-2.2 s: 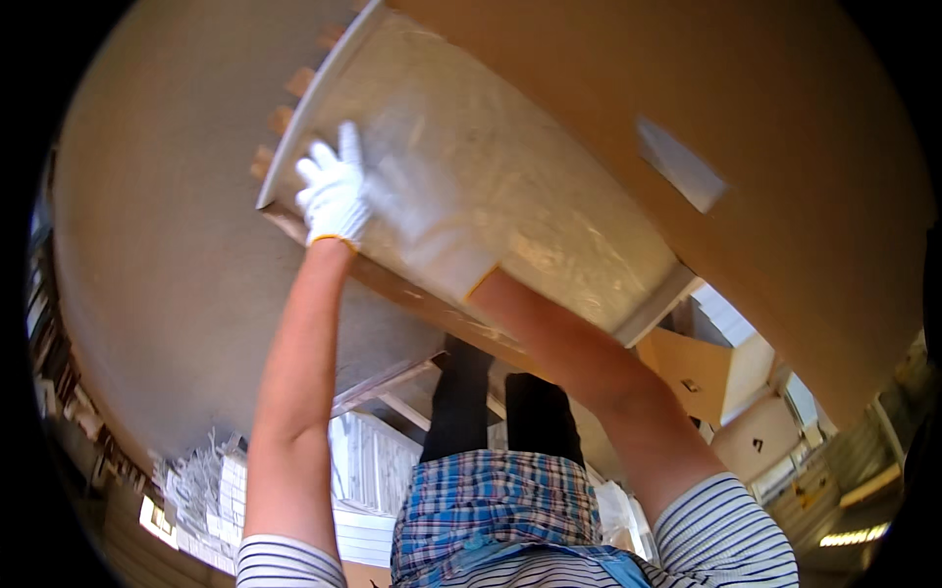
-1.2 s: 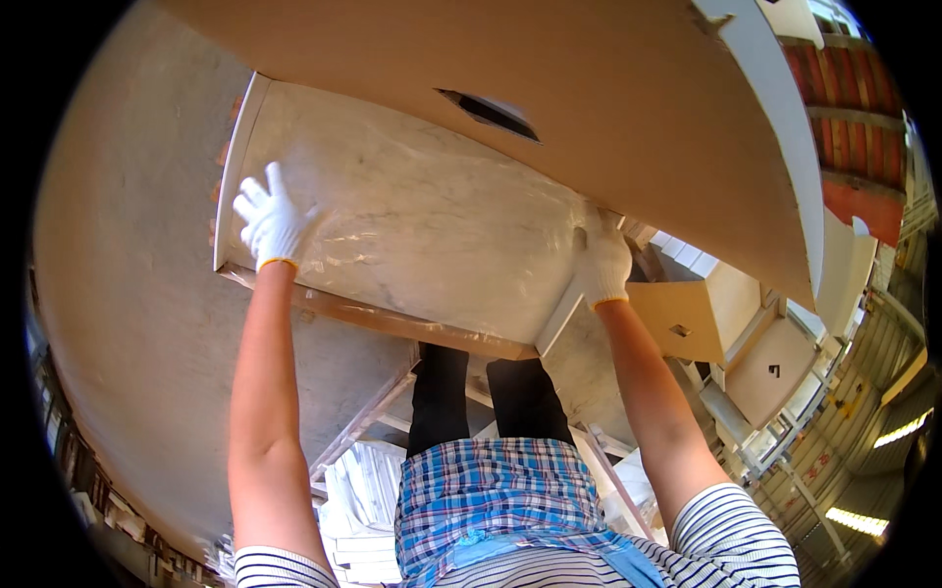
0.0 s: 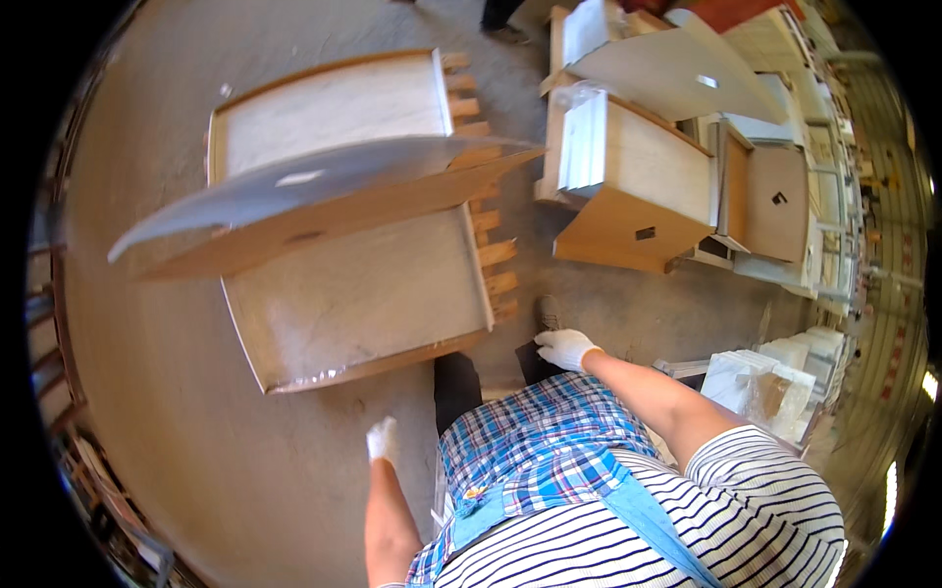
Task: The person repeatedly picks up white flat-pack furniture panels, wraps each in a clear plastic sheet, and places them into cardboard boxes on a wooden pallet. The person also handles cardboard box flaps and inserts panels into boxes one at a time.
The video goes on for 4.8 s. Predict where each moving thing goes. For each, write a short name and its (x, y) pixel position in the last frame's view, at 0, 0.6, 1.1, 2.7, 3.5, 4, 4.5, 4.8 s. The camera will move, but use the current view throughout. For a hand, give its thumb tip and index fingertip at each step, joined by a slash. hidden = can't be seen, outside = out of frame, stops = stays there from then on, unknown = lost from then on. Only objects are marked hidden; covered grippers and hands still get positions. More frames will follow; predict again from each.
white marbled panel: (658, 165) (658, 165) (658, 165) (639, 169) (652, 159) (698, 174) (680, 234) (664, 239)
left hand: (393, 424)/(391, 429) (465, 423)/(464, 423) (463, 377)/(452, 379) (581, 249)/(583, 255) (627, 154)/(621, 136) (655, 175)/(634, 191) (642, 227)/(630, 241) (657, 226)/(652, 234)
right hand: (540, 350)/(538, 340) (653, 329)/(648, 321) (678, 380)/(674, 373) (635, 160)/(631, 150) (643, 154)/(640, 149) (691, 211)/(690, 205) (717, 247)/(717, 249) (710, 262)/(717, 270)

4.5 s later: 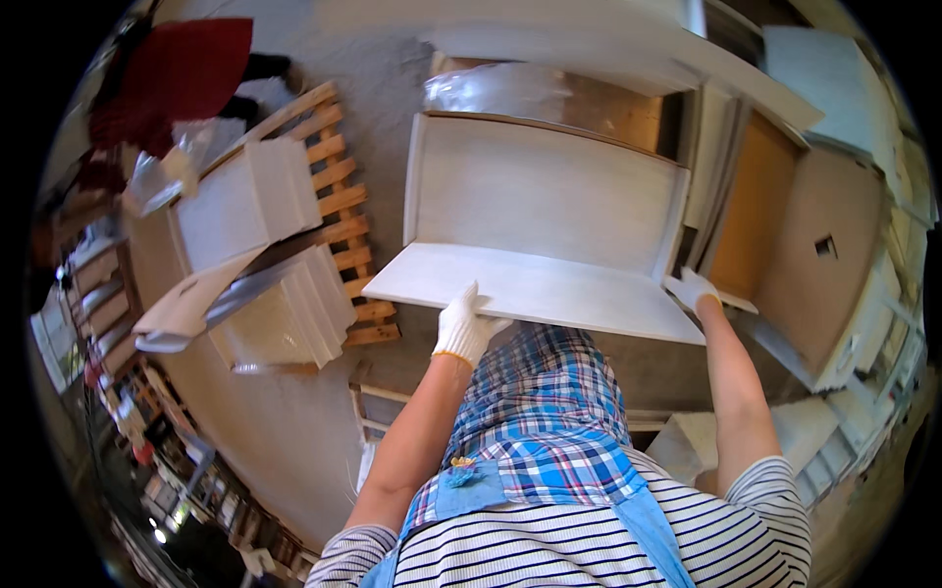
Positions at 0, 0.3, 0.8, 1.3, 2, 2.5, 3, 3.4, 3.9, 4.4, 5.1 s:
white marbled panel: (533, 290) (539, 279) (419, 321) (280, 371) (241, 333) (252, 330) (266, 317) (274, 310) (265, 328) stops
left hand: (476, 278)/(484, 282) (487, 283)/(495, 284) (391, 363)/(396, 357) (251, 400)/(256, 393) (223, 349)/(227, 343) (238, 349)/(242, 342) (271, 337)/(278, 333) (277, 336)/(284, 334) (310, 361)/(318, 360) (300, 397)/(300, 401) (411, 381)/(415, 378)
right hand: (663, 283)/(674, 279) (668, 291)/(687, 297) (602, 293)/(616, 300) (395, 330)/(413, 332) (295, 309)/(317, 312) (307, 310)/(324, 312) (322, 328)/(330, 326) (328, 362)/(338, 350) (327, 379)/(336, 371) (395, 402)/(405, 386) (560, 429)/(561, 422)

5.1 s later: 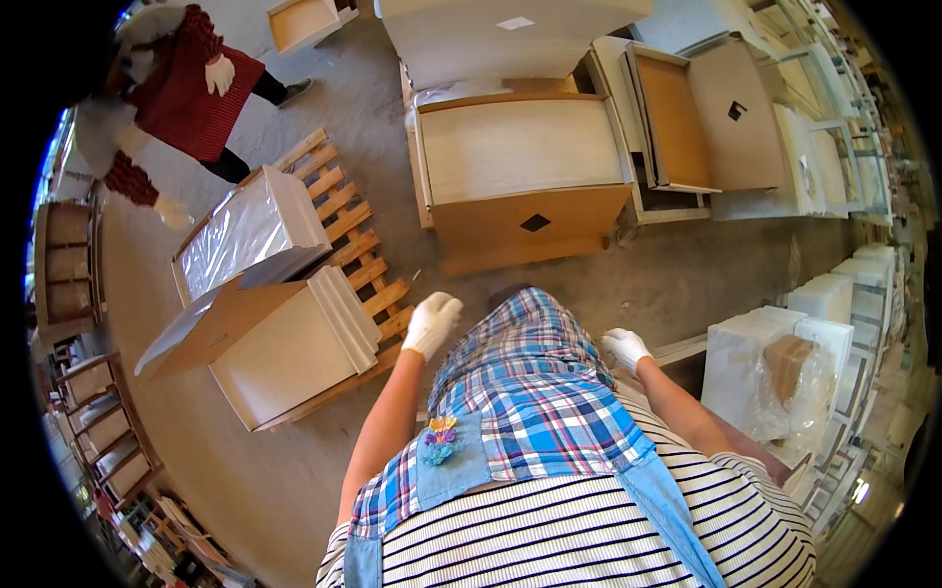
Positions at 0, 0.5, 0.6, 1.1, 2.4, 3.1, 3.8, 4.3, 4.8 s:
white marbled panel: (520, 147) (520, 147) (520, 147) (520, 147) (489, 145) (508, 167) (528, 193) (392, 313) (282, 391)
left hand: (452, 305)/(453, 311) (410, 314)/(410, 323) (439, 280)/(440, 289) (509, 213)/(517, 219) (526, 201)/(528, 202) (463, 161)/(474, 182) (485, 187)/(488, 198) (359, 365)/(363, 356) (258, 432)/(259, 425)
right hand: (605, 337)/(603, 336) (604, 252)/(606, 257) (596, 218)/(599, 219) (527, 132)/(525, 122) (510, 108)/(515, 107) (541, 180)/(548, 169) (643, 180)/(660, 191) (547, 190)/(555, 199) (372, 311)/(381, 316)

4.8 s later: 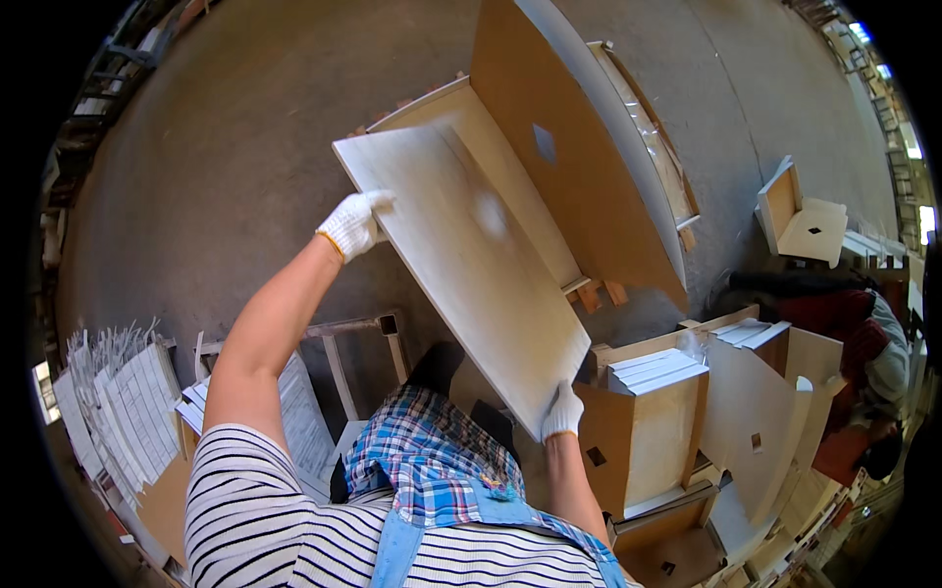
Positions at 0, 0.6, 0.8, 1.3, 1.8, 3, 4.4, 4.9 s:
white marbled panel: (474, 265) (478, 199) (481, 194) (476, 201) (473, 208) (471, 201) (471, 217) (471, 217)
left hand: (394, 196)/(400, 191) (413, 130)/(413, 130) (419, 124)/(417, 123) (419, 167)/(431, 167) (431, 222)/(433, 222) (430, 219)/(428, 227) (429, 364)/(427, 369) (577, 390)/(570, 392)
right hand: (565, 378)/(553, 379) (562, 310)/(551, 322) (560, 302)/(547, 313) (549, 314)/(542, 319) (522, 366)/(522, 364) (481, 326)/(480, 327) (611, 434)/(611, 434) (618, 385)/(625, 388)

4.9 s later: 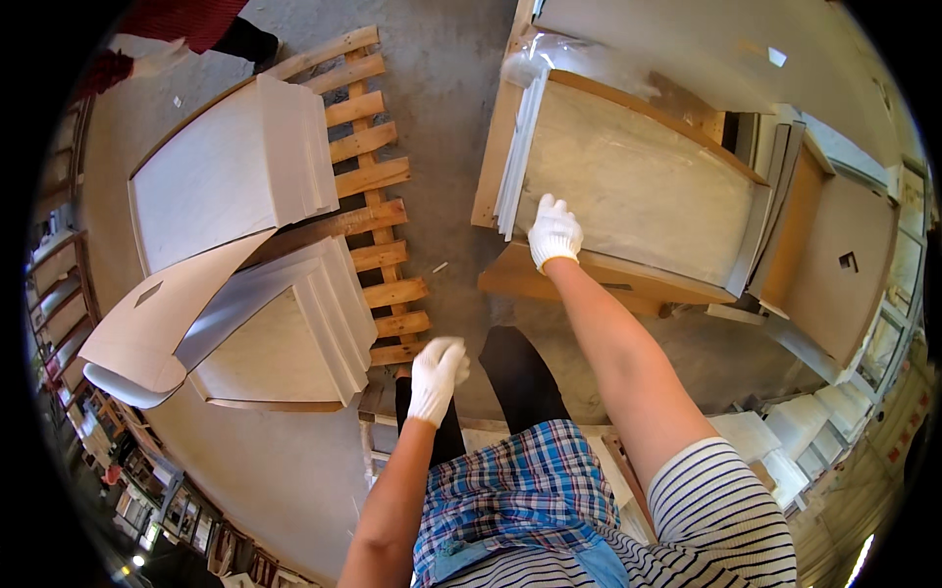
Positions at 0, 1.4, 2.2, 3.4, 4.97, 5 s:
clear plastic sheet: (636, 184) (634, 179) (631, 184) (630, 187) (256, 362) (252, 364)
left hand: (457, 345)/(463, 346) (508, 262)/(509, 261) (506, 274)/(509, 272) (551, 209)/(529, 214) (238, 341)/(246, 340) (233, 342)/(240, 342)
right hand: (532, 222)/(547, 209) (551, 205)/(554, 201) (534, 239)/(538, 238) (537, 272)/(536, 266) (266, 420)/(265, 410) (263, 417)/(261, 406)

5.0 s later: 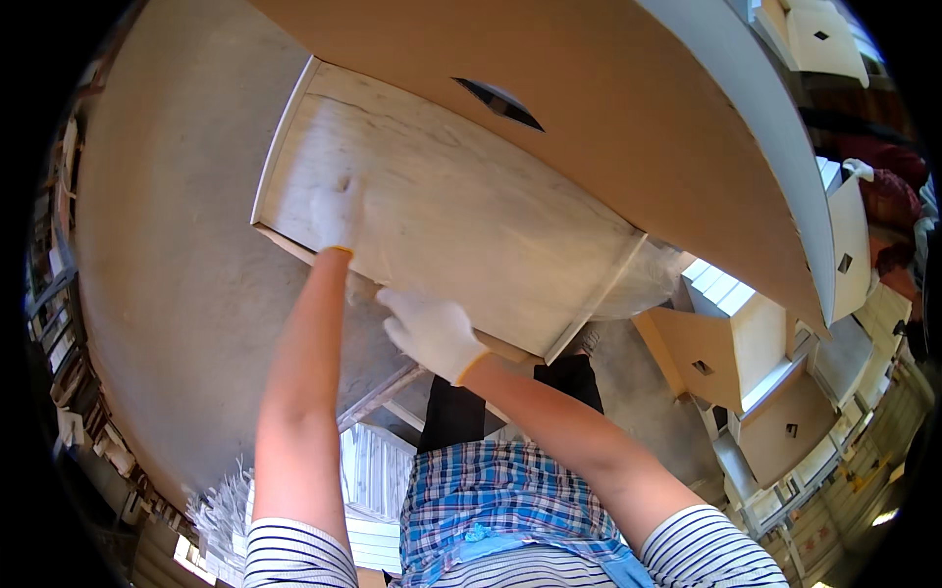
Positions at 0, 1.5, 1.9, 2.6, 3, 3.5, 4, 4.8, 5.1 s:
clear plastic sheet: (493, 250) (478, 250) (457, 244) (446, 221) (451, 224) (450, 219) (439, 216) (484, 227) (476, 230)
left hand: (362, 177)/(360, 184) (343, 141)/(335, 143) (374, 143)/(367, 108) (383, 165)/(387, 163) (390, 169)/(395, 160) (464, 190)/(452, 151) (452, 174)/(422, 137) (393, 126)/(361, 93) (467, 269)/(472, 230)
right hand: (401, 317)/(401, 299) (523, 336)/(529, 332) (514, 265)/(532, 240) (448, 226)/(443, 211) (535, 296)/(536, 288) (582, 225)/(583, 216) (535, 279)/(530, 249) (620, 286)/(638, 253) (602, 291)/(615, 260)

